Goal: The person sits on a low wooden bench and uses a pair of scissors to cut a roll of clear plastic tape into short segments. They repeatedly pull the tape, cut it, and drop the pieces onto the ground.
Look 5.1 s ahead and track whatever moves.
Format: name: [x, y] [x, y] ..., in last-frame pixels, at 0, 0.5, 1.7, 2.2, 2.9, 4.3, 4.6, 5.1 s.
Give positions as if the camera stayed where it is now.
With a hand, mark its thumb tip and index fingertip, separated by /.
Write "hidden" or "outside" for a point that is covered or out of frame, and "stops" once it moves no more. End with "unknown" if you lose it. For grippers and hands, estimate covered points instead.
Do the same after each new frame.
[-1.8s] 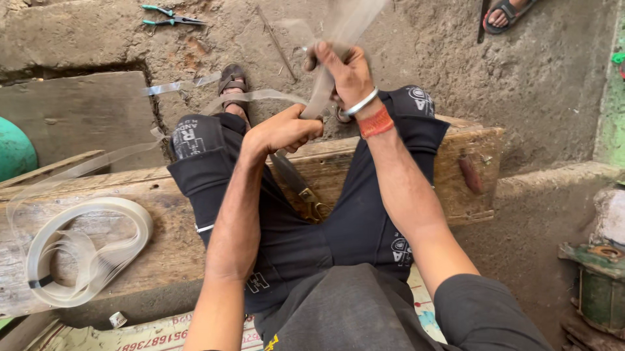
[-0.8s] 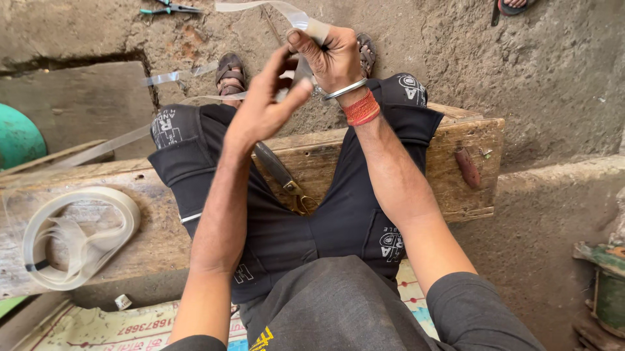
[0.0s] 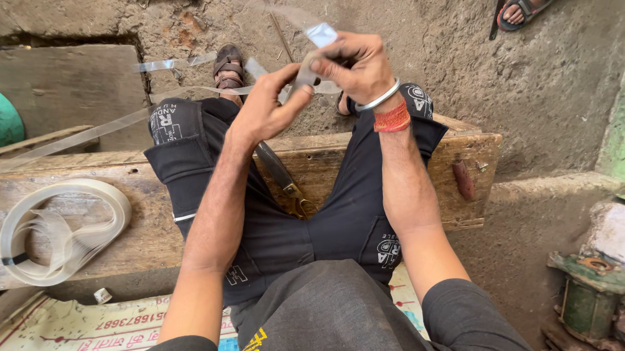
bunch of clear plastic strips: [312, 59] [307, 59] [251, 53] [240, 62] [246, 71] [287, 58] [285, 60] [280, 57]
left hand: [307, 88]/[312, 70] [295, 82]/[310, 91] [258, 48]/[261, 51] [227, 53]/[237, 35] [216, 35]/[229, 36] [288, 69]/[296, 59] [286, 64]/[292, 70] [279, 63]/[287, 66]
right hand: [314, 66]/[313, 56] [303, 72]/[304, 61] [282, 68]/[284, 88] [263, 81]/[264, 103] [267, 105]/[278, 114] [300, 48]/[296, 36] [297, 55]/[294, 47] [287, 54]/[285, 40]

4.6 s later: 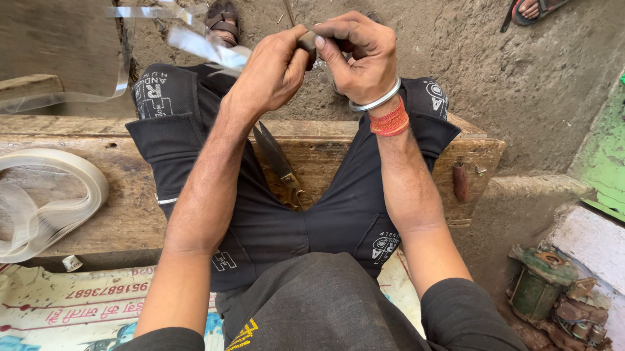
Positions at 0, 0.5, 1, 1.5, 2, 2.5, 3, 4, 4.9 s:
bunch of clear plastic strips: [303, 43] [298, 39] [297, 41] [279, 33] [234, 42] [254, 27] [234, 42] [232, 45] [227, 40]
left hand: [303, 47]/[308, 55] [295, 46]/[304, 49] [293, 47]/[302, 54] [273, 18]/[285, 31] unknown
right hand: [319, 41]/[317, 31] [308, 38]/[309, 22] [307, 42]/[305, 29] [297, 39]/[287, 9] [289, 67]/[274, 53] [298, 51]/[285, 45] [284, 60]/[277, 49] [277, 60]/[273, 56] [294, 49]/[297, 33]

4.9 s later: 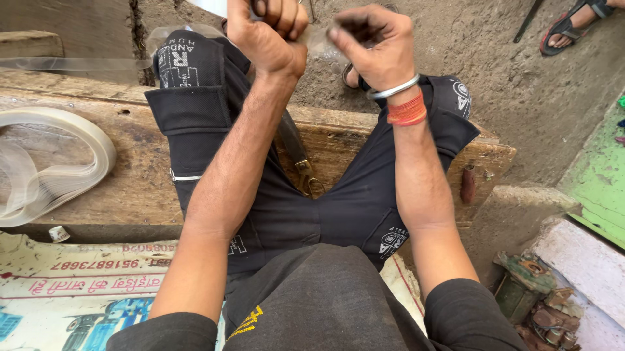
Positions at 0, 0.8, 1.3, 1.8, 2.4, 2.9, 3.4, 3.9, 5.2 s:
large scissors with brass handles: [300, 159] [313, 160] [315, 136] [320, 148] [324, 110] [328, 104] [328, 104] [327, 104] [298, 157]
bunch of clear plastic strips: [259, 15] [228, 2] outside [254, 10] [258, 31] [263, 34] [270, 36] [271, 32] outside
left hand: outside/[257, 17] outside/[215, 0] outside outside/[243, 19] outside/[269, 39] [245, 5]/[277, 41] [247, 8]/[279, 44] [252, 4]/[280, 41] [339, 20]/[324, 56]
right hand: [330, 31]/[334, 15] [313, 185]/[317, 177] [302, 168]/[310, 168] [296, 173]/[310, 177] [298, 140]/[300, 138] [305, 137]/[307, 137] [303, 138]/[305, 140] [303, 136]/[303, 135] [313, 135]/[318, 133]

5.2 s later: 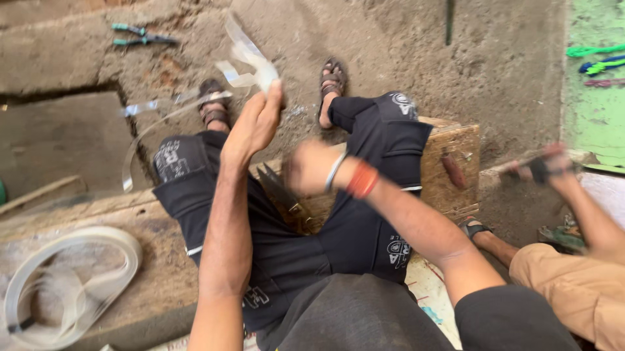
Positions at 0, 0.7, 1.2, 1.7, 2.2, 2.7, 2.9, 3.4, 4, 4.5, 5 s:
bunch of clear plastic strips: [260, 70] [316, 26] [330, 39] [310, 44] [283, 37] [282, 52] [282, 50] [308, 39] [288, 62] [324, 44] [288, 58]
left hand: [277, 86]/[279, 113] [302, 91]/[288, 105] [310, 81]/[315, 100] [306, 74]/[315, 80] [271, 58]/[280, 65] [269, 53]/[275, 52] [271, 52]/[277, 55] [252, 50]/[268, 57] [277, 58]/[280, 62] [240, 50]/[258, 56] [269, 56]/[274, 59]
right hand: [297, 177]/[302, 174] [307, 26]/[290, 17] outside/[331, 7] [323, 12]/[301, 20] [315, 18]/[308, 18] [298, 34]/[293, 34] [297, 32]/[287, 32] [326, 9]/[322, 18] [288, 47]/[278, 44] [333, 19]/[328, 20] [284, 48]/[275, 48]

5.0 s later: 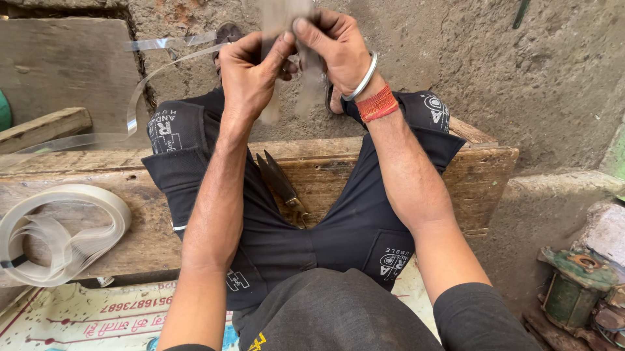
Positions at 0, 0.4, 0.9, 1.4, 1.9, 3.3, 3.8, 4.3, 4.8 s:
bunch of clear plastic strips: [307, 44] [328, 37] [316, 44] [416, 133] [478, 189] [478, 175] stops
short clear plastic strip: hidden hidden hidden [278, 34] [274, 40] [366, 14] [336, 78] [352, 16] [312, 73]
long loose end of clear tape roll: [139, 90] [139, 90] [139, 90] [139, 90] [139, 90] [139, 90] [188, 32] [177, 26] [261, 152]
left hand: [284, 39]/[291, 40] [272, 32]/[283, 31] [278, 31]/[291, 40] [279, 31]/[291, 27] [267, 28]/[275, 54] [286, 9]/[272, 10] [281, 14]/[277, 13] outside [306, 72]/[316, 65]
right hand: [303, 32]/[294, 28] [333, 24]/[325, 18] [322, 11]/[311, 12] unknown

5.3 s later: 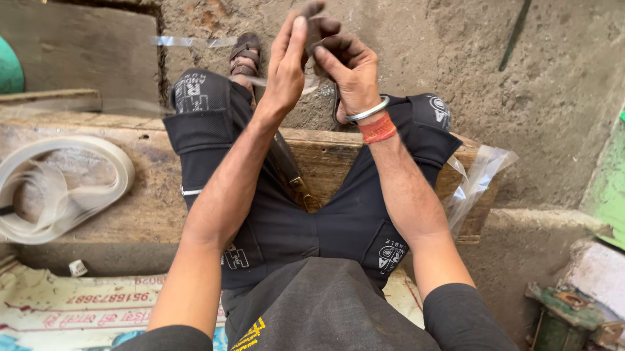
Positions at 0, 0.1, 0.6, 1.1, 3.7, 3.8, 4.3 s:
short clear plastic strip: [314, 41] [309, 39] [306, 41] [308, 39] [284, 42] [288, 47] [273, 55]
long loose end of clear tape roll: [256, 81] [249, 74] [244, 78] [251, 82] [308, 96] [251, 86] [311, 85]
left hand: [300, 28]/[319, 9] [296, 24]/[317, 10] [295, 20]/[316, 36] [299, 23]/[319, 35] unknown
right hand: [322, 52]/[323, 41] [320, 52]/[320, 39] [311, 58]/[307, 47] [311, 59]/[309, 43] [319, 52]/[315, 47] [314, 52]/[310, 48] [304, 60]/[305, 56]

